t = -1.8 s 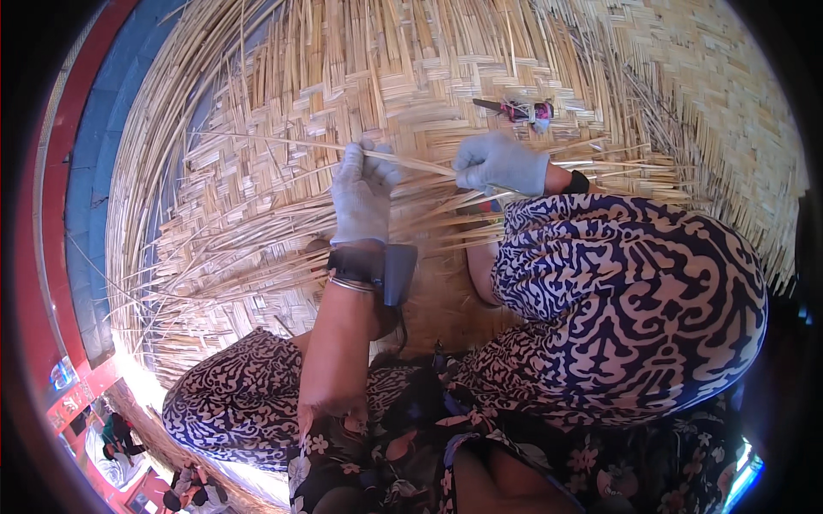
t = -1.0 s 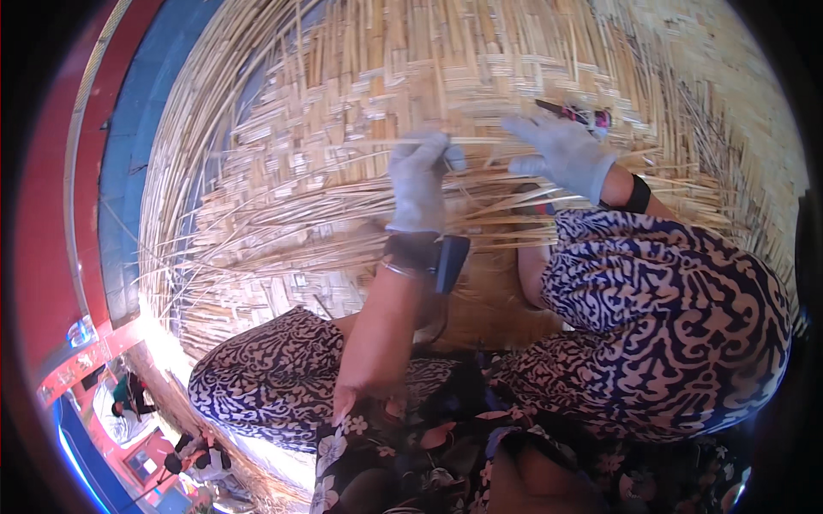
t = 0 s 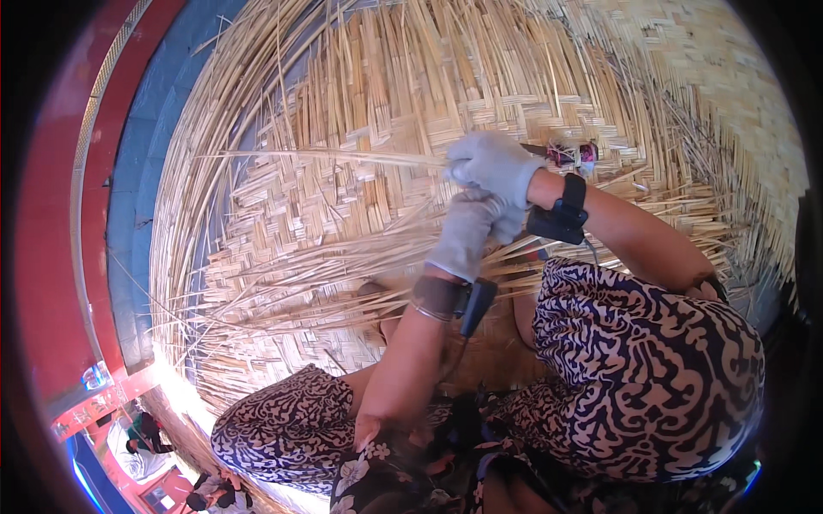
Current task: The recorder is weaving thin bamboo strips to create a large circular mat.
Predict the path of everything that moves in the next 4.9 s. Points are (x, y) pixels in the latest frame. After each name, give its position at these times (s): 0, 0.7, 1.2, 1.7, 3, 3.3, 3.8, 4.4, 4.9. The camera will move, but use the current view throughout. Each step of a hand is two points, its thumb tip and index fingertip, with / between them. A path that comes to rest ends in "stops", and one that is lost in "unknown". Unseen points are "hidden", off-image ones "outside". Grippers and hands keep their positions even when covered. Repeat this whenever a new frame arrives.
long thin bamboo strips: (435, 161) (470, 145) (527, 71) (455, 71) (428, 76) (423, 83) (423, 106) (438, 91) (442, 89)
left hand: (495, 188)/(498, 184) (429, 149)/(430, 148) (376, 101)/(373, 98) (395, 92)/(388, 95) (334, 94)/(339, 87) (330, 78)/(339, 79) (311, 116)/(325, 120) (409, 81)/(406, 78) (420, 85)/(415, 90)
right hand: (449, 173)/(454, 168) (484, 149)/(489, 149) (525, 70)/(519, 84) (451, 64)/(445, 71) (453, 78)/(455, 79) (444, 79)/(445, 86) (456, 94)/(464, 95) (444, 85)/(454, 81) (447, 88)/(456, 84)

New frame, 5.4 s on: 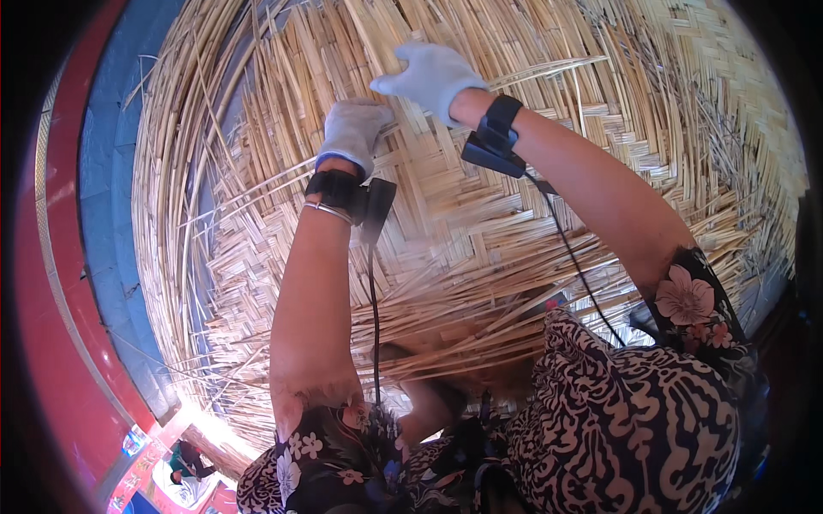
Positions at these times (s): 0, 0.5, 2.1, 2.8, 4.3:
long thin bamboo strips: (390, 122) (389, 131) (372, 136) (432, 117) (523, 119)
left hand: (374, 123)/(386, 117) (390, 108)/(389, 114) (387, 126)/(380, 126) (393, 171)/(356, 132) (433, 89)/(433, 98)
right hand: (379, 83)/(404, 58) (377, 92)/(402, 80) (383, 90)/(401, 83) (440, 110)/(451, 104) (445, 80)/(467, 78)

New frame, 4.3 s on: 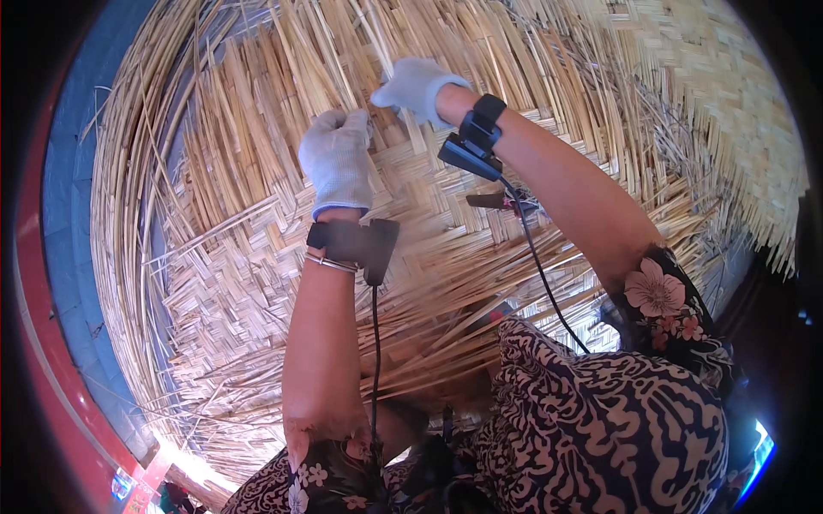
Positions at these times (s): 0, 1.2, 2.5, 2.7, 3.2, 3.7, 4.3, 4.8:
left hand: (361, 111)/(362, 119) (449, 99)/(442, 104) (445, 117)/(442, 104) (457, 128)/(463, 106) (555, 113)/(532, 110) (534, 92)/(521, 93) (509, 82)/(504, 86) (517, 94)/(501, 80)
right hand: (374, 100)/(399, 95) (473, 82)/(476, 85) (511, 85)/(510, 77) (538, 81)/(533, 86) (528, 51)/(536, 58) (515, 74)/(520, 67) (517, 80)/(523, 66) (527, 74)/(529, 64)

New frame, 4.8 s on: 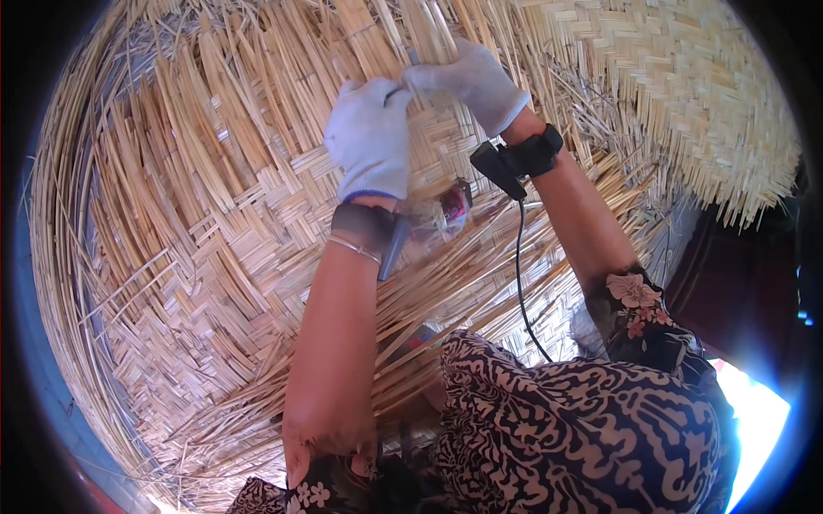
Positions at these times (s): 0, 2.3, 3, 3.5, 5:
long thin bamboo strips: (318, 157) (318, 157) (318, 157) hidden (190, 247)
right hand: (407, 75)/(413, 62) (277, 158)/(280, 139) (313, 100)/(309, 83) (300, 191)/(267, 171) (123, 286)/(128, 265)

